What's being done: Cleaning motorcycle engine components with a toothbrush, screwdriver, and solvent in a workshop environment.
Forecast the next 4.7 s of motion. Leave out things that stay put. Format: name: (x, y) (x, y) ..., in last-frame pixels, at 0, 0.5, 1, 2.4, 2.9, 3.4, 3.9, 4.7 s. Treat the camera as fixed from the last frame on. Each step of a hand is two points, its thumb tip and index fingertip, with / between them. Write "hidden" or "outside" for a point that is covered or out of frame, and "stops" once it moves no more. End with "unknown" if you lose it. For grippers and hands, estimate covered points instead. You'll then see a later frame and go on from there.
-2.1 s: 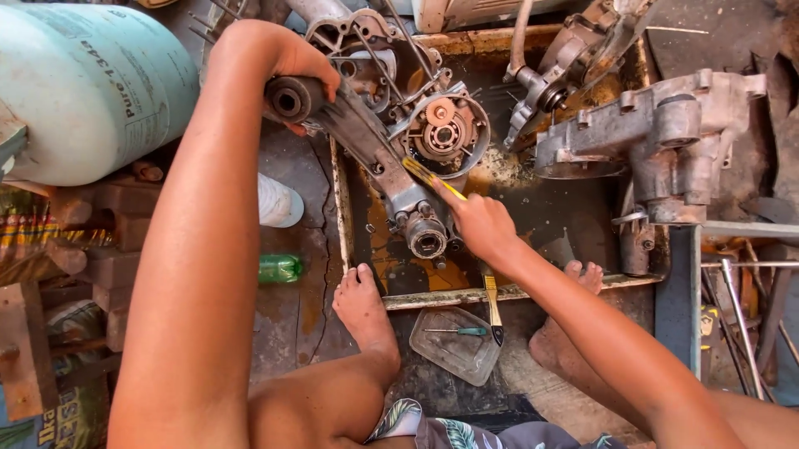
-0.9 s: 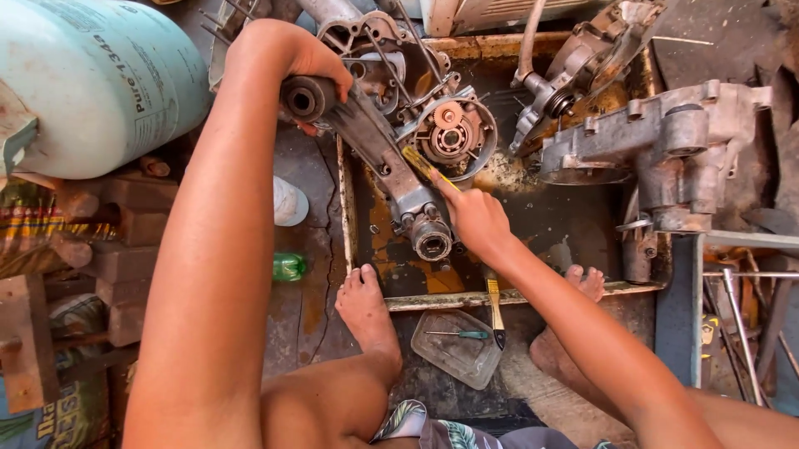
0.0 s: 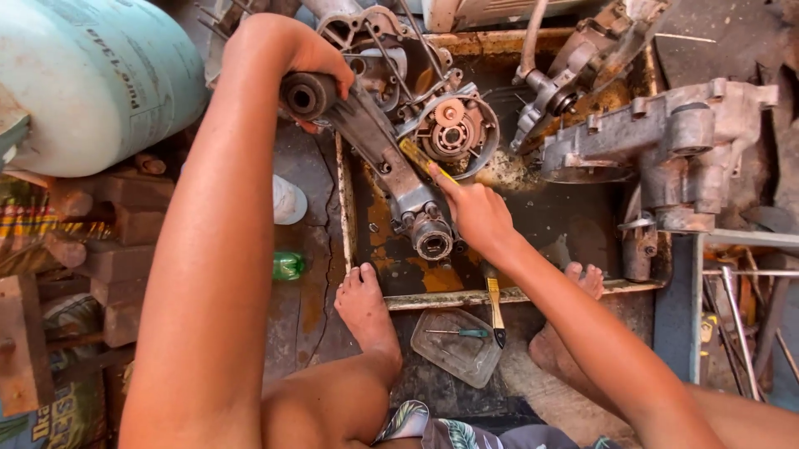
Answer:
yellow-handled scrubbing brush: (437, 173) (452, 193) (460, 205) (432, 166) (432, 164) (505, 245) (504, 220) (439, 170)
right hand: (451, 193)/(431, 165) (465, 213)/(447, 186) (469, 224)/(454, 198) (444, 183)/(427, 155) (444, 181)/(430, 155) (503, 256)/(510, 233) (506, 235)/(505, 217) (446, 184)/(434, 164)

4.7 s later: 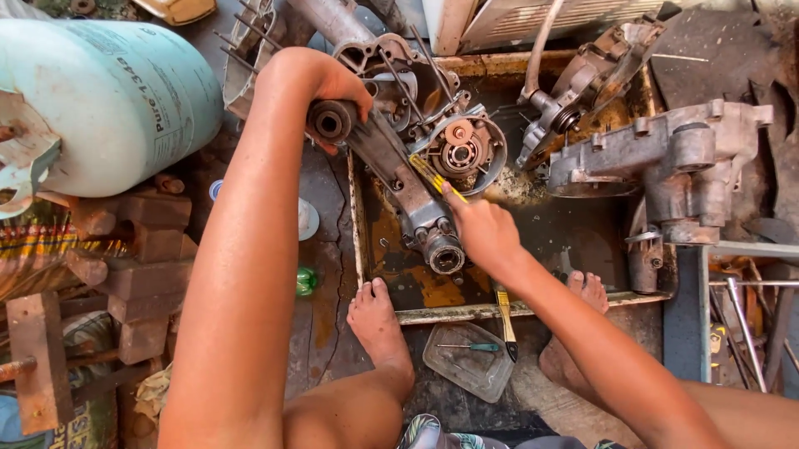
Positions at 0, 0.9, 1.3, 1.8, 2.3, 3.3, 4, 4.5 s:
yellow-handled scrubbing brush: (448, 190) (444, 192) (450, 181) (449, 177) (450, 178) (504, 283) (429, 202) (468, 189)
right hand: (456, 202)/(443, 184) (473, 218)/(439, 188) (458, 198)/(451, 187) (465, 196)/(451, 180) (461, 193)/(450, 181) (504, 295)/(503, 278) (453, 218)/(431, 204) (507, 181)/(456, 191)

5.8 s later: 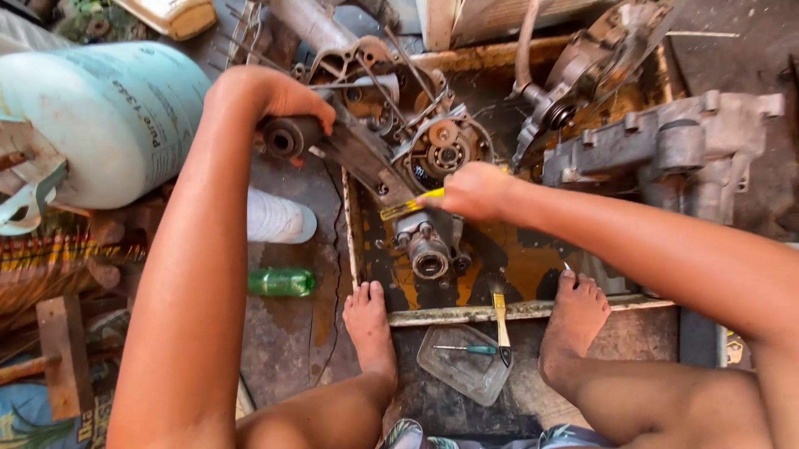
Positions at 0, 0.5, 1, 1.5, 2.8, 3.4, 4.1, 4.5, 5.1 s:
yellow-handled scrubbing brush: (429, 197) (430, 145) (432, 151) (446, 179) (451, 189) (442, 194) (451, 185) (487, 201) (509, 179)
left hand: (333, 126)/(310, 143) (338, 128)/(315, 142) (336, 128)/(312, 142) (335, 127)/(311, 141) (338, 136)/(307, 157) (342, 129)/(309, 152) (339, 132)/(306, 161) (338, 131)/(308, 154) (334, 110)/(291, 110)
right hand: (459, 194)/(420, 194) (443, 141)/(417, 147) (453, 141)/(412, 149) (473, 180)/(431, 181) (466, 182)/(446, 188) (452, 199)/(433, 192) (464, 186)/(441, 179) (501, 207)/(484, 202) (554, 174)/(507, 179)

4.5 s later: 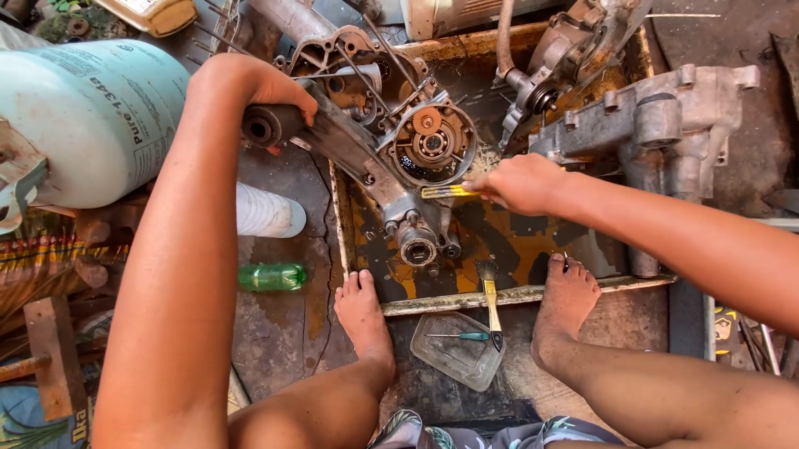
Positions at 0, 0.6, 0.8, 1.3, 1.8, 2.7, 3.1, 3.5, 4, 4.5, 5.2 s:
yellow-handled scrubbing brush: (469, 188) (490, 166) (481, 183) (471, 171) (474, 153) (453, 146) (456, 161) (456, 146) (440, 159) (461, 173) (434, 171)
left hand: (314, 118)/(285, 142) (311, 98)/(266, 98) (319, 113)/(272, 100) (316, 136)/(278, 113) (297, 93)/(275, 85) (285, 97)/(277, 101) (286, 100)/(278, 103) (275, 85)/(270, 94) (285, 97)/(279, 106) (288, 106)/(276, 105) (286, 110)/(274, 105)
right hand: (482, 194)/(466, 190) (533, 159)/(488, 166) (524, 174)/(474, 180) (492, 178)/(482, 179) (500, 171)/(472, 154) (476, 167)/(462, 153) (479, 169)/(459, 157) (473, 166)/(463, 159) (448, 185)/(437, 170) (479, 183)/(481, 190) (455, 176)/(458, 184)

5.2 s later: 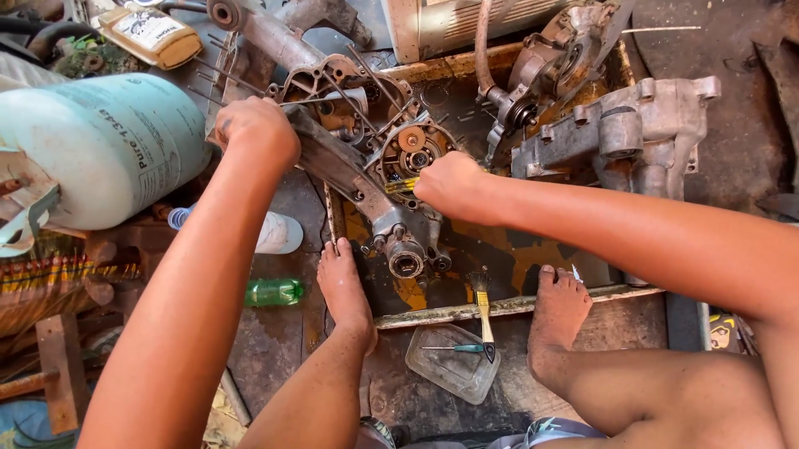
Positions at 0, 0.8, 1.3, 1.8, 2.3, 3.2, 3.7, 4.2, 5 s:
yellow-handled scrubbing brush: (417, 185) (433, 189) (420, 179) (420, 177) (428, 182) (415, 176) (424, 174) (428, 185) (467, 178)
left hand: (272, 133)/(261, 129) (275, 146)/(256, 135) (277, 144)/(260, 138) (280, 146)/(265, 136) (276, 145)/(264, 142) (277, 149)/(265, 143) (278, 146)/(266, 142) (278, 146)/(264, 141) (275, 139)/(250, 136)
right hand: (437, 189)/(440, 196) (458, 208)/(463, 216) (450, 190)/(456, 199) (436, 197)/(447, 204) (454, 192)/(437, 176) (446, 185)/(451, 186) (459, 175)/(426, 160) (445, 191)/(448, 195) (450, 193)/(461, 196)

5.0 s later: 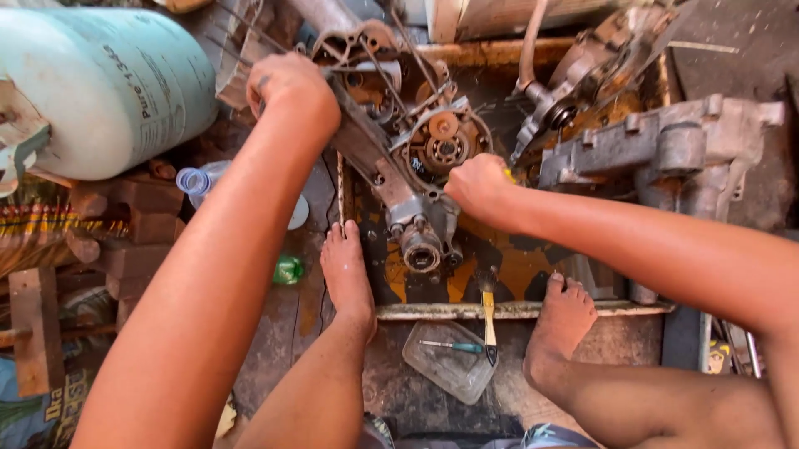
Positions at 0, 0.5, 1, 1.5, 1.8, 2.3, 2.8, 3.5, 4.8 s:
yellow-handled scrubbing brush: (499, 173) (498, 153) (479, 168) (512, 143) (529, 151) (524, 148) (531, 132) (514, 141) (515, 124)
left hand: (305, 103)/(277, 97) (294, 111)/(286, 107) (304, 111)/(289, 109) (304, 108)/(282, 90) (304, 115)/(286, 103) (303, 114)/(283, 105) (306, 109)/(284, 97) (303, 111)/(283, 105) (295, 114)/(273, 111)
right hand: (478, 186)/(490, 191) (485, 165)/(496, 177) (499, 178)/(511, 183) (494, 161)/(510, 174) (493, 166)/(492, 172) (486, 167)/(479, 173) (499, 158)/(512, 170) (481, 165)/(484, 171) (495, 167)/(506, 159)

